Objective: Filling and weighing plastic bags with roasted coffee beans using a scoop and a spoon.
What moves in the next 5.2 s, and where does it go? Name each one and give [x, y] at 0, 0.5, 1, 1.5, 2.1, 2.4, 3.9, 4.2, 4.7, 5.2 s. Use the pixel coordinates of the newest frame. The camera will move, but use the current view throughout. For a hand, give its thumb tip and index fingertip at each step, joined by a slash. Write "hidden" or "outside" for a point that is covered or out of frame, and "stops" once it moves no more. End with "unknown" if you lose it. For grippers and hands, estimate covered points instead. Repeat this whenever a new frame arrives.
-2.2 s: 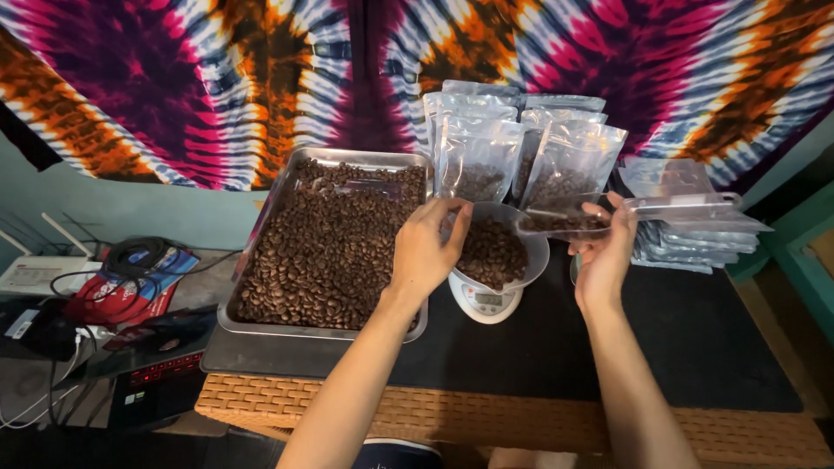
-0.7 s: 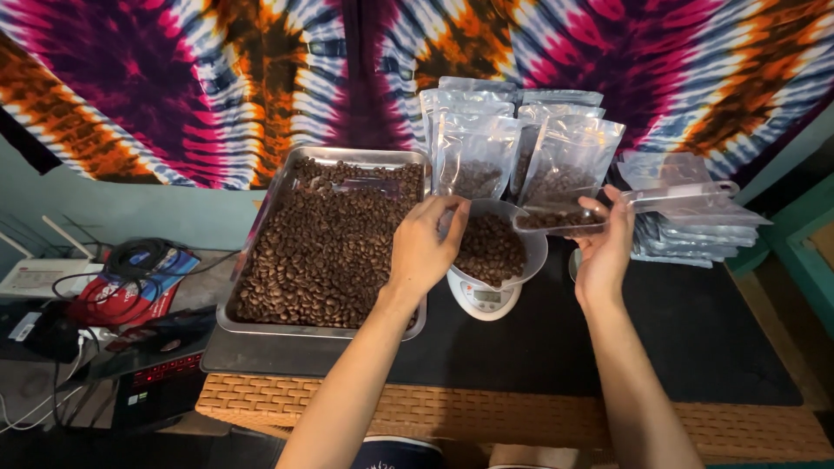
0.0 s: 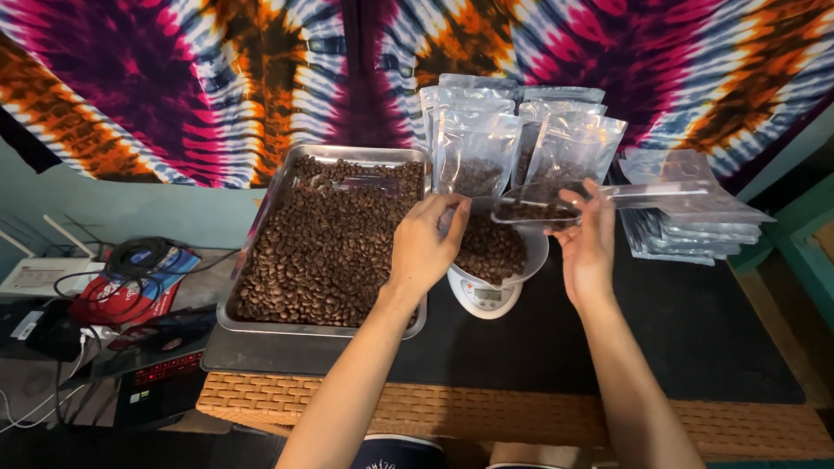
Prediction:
clear plastic scoop: [568, 205] [563, 211] [590, 210] [606, 209] [596, 208] [573, 203] [583, 206] [589, 205] [583, 207] [576, 210]
right hand: [603, 203]/[592, 184] [607, 204]/[582, 186] [631, 203]/[610, 188] [643, 205]/[626, 190] [631, 204]/[619, 190] [599, 206]/[594, 187] [625, 204]/[603, 188] [625, 202]/[612, 186] [623, 203]/[606, 186] [621, 206]/[596, 186]

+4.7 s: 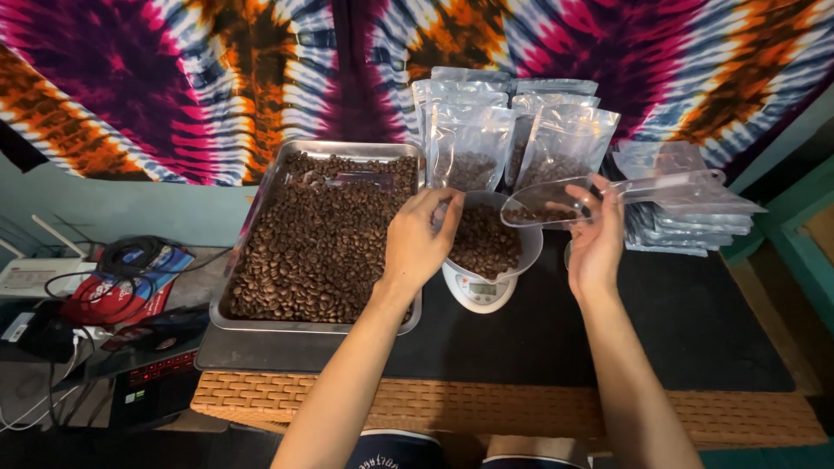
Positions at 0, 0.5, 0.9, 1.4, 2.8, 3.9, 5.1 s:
clear plastic scoop: [577, 199] [570, 202] [574, 202] [555, 206] [574, 200] [580, 199] [527, 195]
right hand: [617, 195]/[600, 178] [615, 198]/[590, 178] [619, 198]/[597, 179] [595, 201]/[573, 179] [624, 198]/[597, 178] [614, 193]/[597, 175] [539, 190]/[519, 170]

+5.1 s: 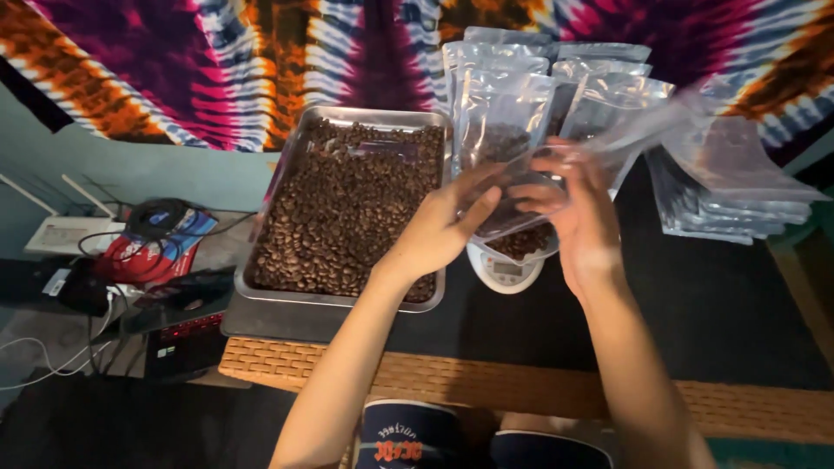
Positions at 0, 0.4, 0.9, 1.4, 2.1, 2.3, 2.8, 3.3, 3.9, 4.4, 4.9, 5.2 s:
clear plastic scoop: [567, 169] [418, 204] [385, 225] stops
clear and silver zip pouch: [732, 156] [732, 156] [732, 156] [732, 156] [732, 147] [740, 148] [817, 182] [647, 307] [545, 419] [509, 402] [511, 386] [504, 383]
left hand: [501, 184]/[507, 161] [381, 215]/[398, 192] [359, 250]/[351, 230] [477, 218]/[468, 195] [729, 204]/[736, 191] [740, 185]/[744, 188] outside/[816, 188] [732, 295]/[665, 274] [560, 428]/[553, 340] [532, 391]/[491, 363] [531, 361]/[529, 317] [527, 325]/[552, 332]
right hand: [582, 165]/[559, 142] [443, 161]/[450, 151] [397, 209]/[397, 184] [528, 229]/[540, 196] [759, 210]/[788, 167] [768, 202]/[770, 184] outside [778, 303]/[791, 290] [618, 465]/[655, 454] [535, 370]/[537, 359] [514, 349]/[517, 345] [527, 317]/[521, 308]

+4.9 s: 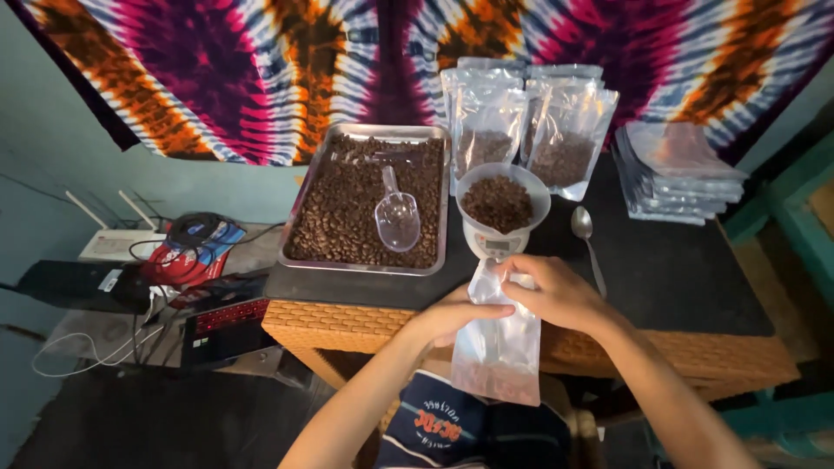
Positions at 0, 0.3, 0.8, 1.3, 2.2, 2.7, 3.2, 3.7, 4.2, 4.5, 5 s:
clear and silver zip pouch: [500, 334] [494, 331] [498, 316] [496, 313] [501, 306] stops
metal spoon: [589, 245] [589, 245] [588, 237] [587, 181] [546, 197] [553, 197] [550, 202] [547, 190] [546, 201] [551, 211] [552, 191]
left hand: [514, 305]/[515, 278] [508, 272]/[530, 282] [501, 249]/[540, 265] [497, 242]/[541, 260] [488, 230]/[541, 247] [484, 221]/[541, 246] [480, 221]/[536, 241] [481, 221]/[539, 244] [481, 220]/[538, 243] [480, 219]/[537, 241] [487, 214]/[534, 237]
right hand: [496, 285]/[500, 286] [507, 266]/[503, 261] [580, 265]/[598, 257] [600, 193]/[606, 186] [564, 187]/[553, 193] [577, 185]/[567, 192] [583, 189]/[574, 200] [564, 184]/[549, 192] [568, 188]/[557, 196] [568, 196]/[562, 207] [571, 181]/[556, 194]

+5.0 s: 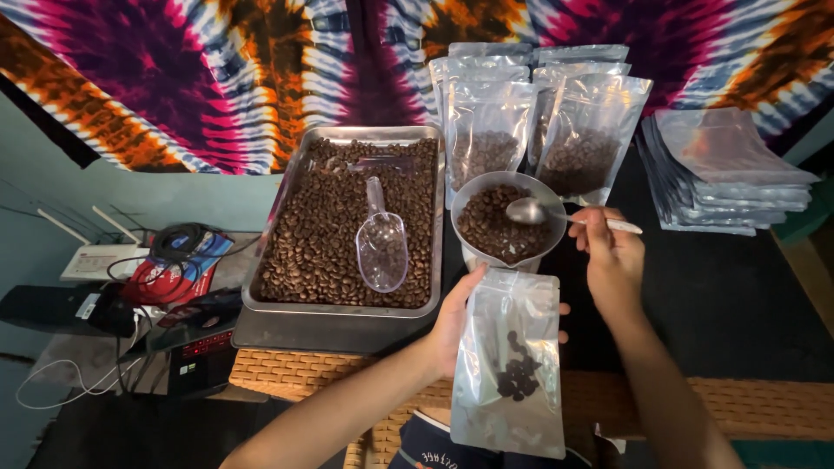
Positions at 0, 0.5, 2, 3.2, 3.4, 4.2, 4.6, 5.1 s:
clear and silver zip pouch: [508, 362] [508, 362] [508, 360] [494, 345] [492, 348] [498, 346] stops
metal spoon: [569, 219] [560, 230] [560, 232] [555, 229] [558, 213] [561, 228] [566, 235] [574, 206]
right hand: [593, 207]/[574, 221] [587, 212]/[572, 224] [586, 210]/[571, 225] [592, 214]/[572, 225] [595, 207]/[571, 218] [603, 212]/[582, 220] [619, 213]/[583, 225] [604, 206]/[579, 211]

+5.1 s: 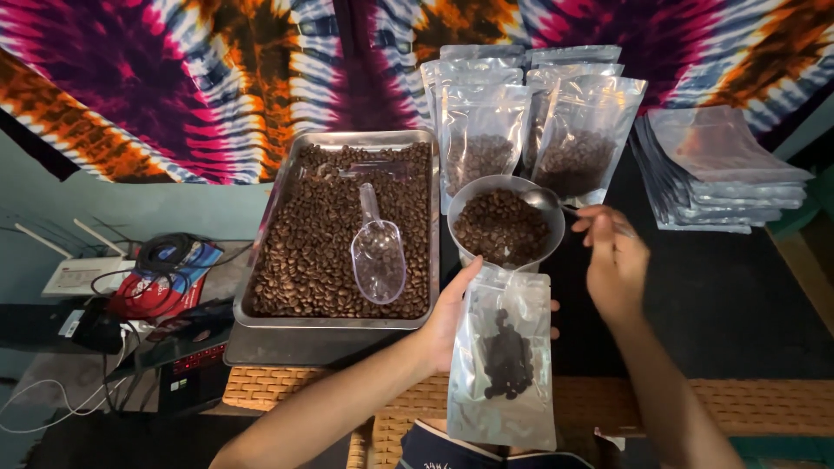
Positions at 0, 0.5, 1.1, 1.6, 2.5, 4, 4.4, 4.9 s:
metal spoon: [573, 211] [561, 231] [565, 242] [557, 234] [558, 243] [537, 243] [559, 222] [561, 232]
right hand: [604, 211]/[578, 216] [607, 215]/[585, 225] [611, 218]/[580, 234] [593, 216]/[569, 229] [602, 218]/[576, 233] [572, 229]/[550, 240] [586, 219]/[568, 225] [604, 217]/[582, 227]

